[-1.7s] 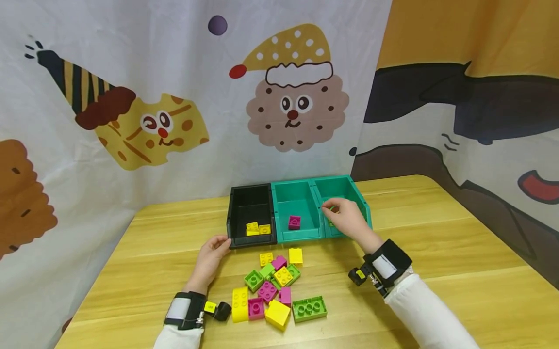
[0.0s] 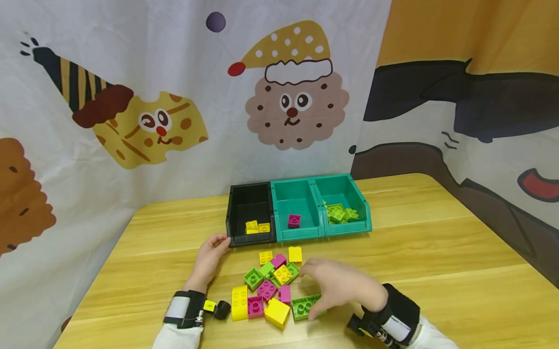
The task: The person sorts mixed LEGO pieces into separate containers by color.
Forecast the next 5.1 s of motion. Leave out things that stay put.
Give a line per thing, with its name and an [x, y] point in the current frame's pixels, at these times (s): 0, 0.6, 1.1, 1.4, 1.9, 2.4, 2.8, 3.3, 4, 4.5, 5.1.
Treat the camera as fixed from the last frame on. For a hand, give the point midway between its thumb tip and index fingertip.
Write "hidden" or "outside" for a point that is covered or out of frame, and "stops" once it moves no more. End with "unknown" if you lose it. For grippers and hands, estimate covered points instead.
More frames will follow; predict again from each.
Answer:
long lime green brick: [307, 307] [308, 309] [309, 305] [311, 299] [308, 288] [317, 232] [333, 188] [336, 187] [332, 199] stops
right hand: [305, 299] [309, 318] [314, 314] [317, 307] [310, 293] [319, 235] [337, 190] [343, 189] [338, 199] stops

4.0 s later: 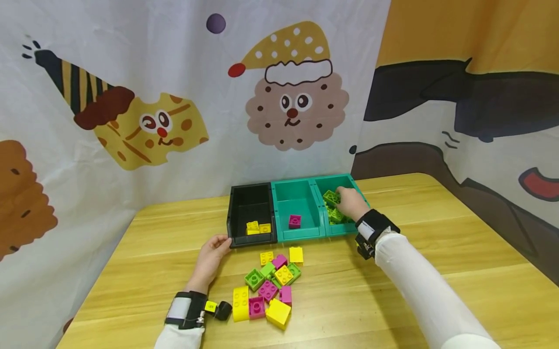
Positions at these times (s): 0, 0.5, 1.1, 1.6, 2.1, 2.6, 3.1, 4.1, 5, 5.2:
right hand: [339, 199] [336, 202] [336, 201] [324, 211] [314, 225] [305, 238] [290, 258] [269, 312] [282, 307] [285, 312]

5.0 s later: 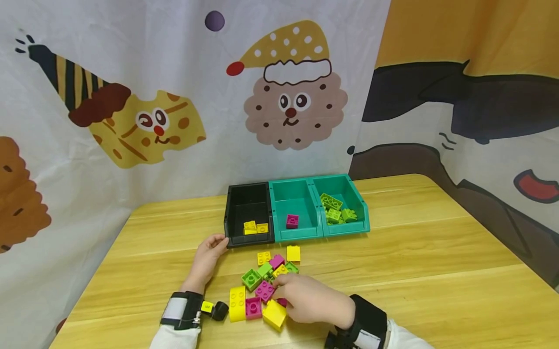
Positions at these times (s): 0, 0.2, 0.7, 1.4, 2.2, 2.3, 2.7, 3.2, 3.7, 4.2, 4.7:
small magenta brick: [282, 301] [284, 303] [283, 299] [280, 292] [293, 237] [296, 225] [298, 204] [299, 214] [299, 222] [299, 222] [306, 221]
right hand: [280, 308] [282, 312] [280, 310] [280, 295] [293, 237] [295, 226] [299, 205] [304, 218] [305, 221] [302, 222] [295, 210]

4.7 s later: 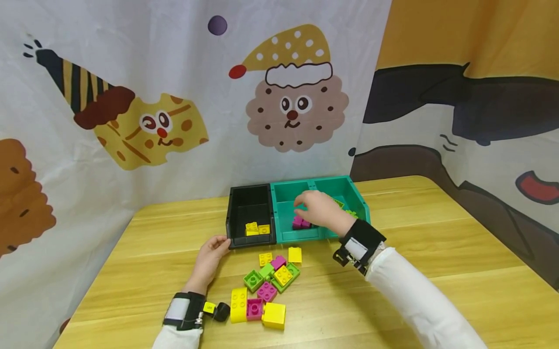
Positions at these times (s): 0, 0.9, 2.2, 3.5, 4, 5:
large yellow brick: [273, 315] [273, 315] [271, 315] [278, 275] [278, 265] [251, 227]
right hand: [297, 211] [291, 247] [263, 325] [271, 277] [272, 265] [249, 228]

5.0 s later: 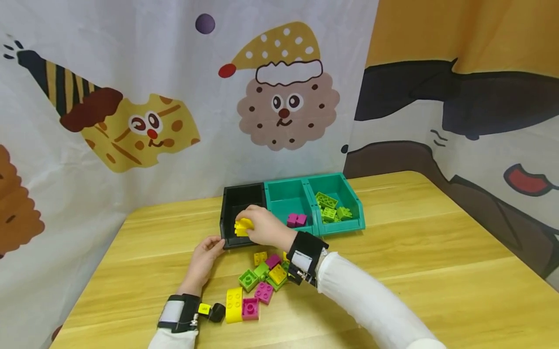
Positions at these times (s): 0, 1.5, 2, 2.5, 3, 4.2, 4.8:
right hand: [243, 228] [239, 227] [232, 226] [232, 230] [245, 235] [284, 250] [291, 262]

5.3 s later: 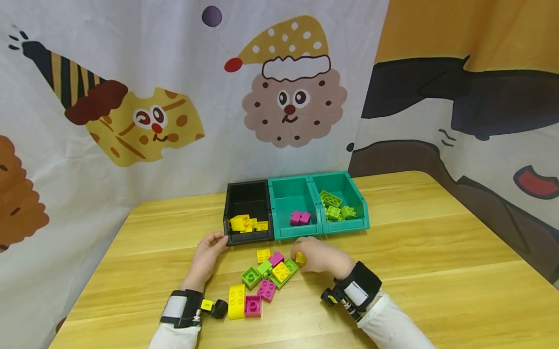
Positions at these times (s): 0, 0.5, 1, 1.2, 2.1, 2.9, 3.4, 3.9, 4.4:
small yellow brick: [300, 257] [302, 255] [300, 253] [298, 248] [294, 243] [276, 222] [258, 212] [257, 220] [254, 223]
right hand: [299, 268] [301, 264] [299, 260] [296, 253] [289, 248] [272, 225] [255, 216] [256, 223] [257, 226]

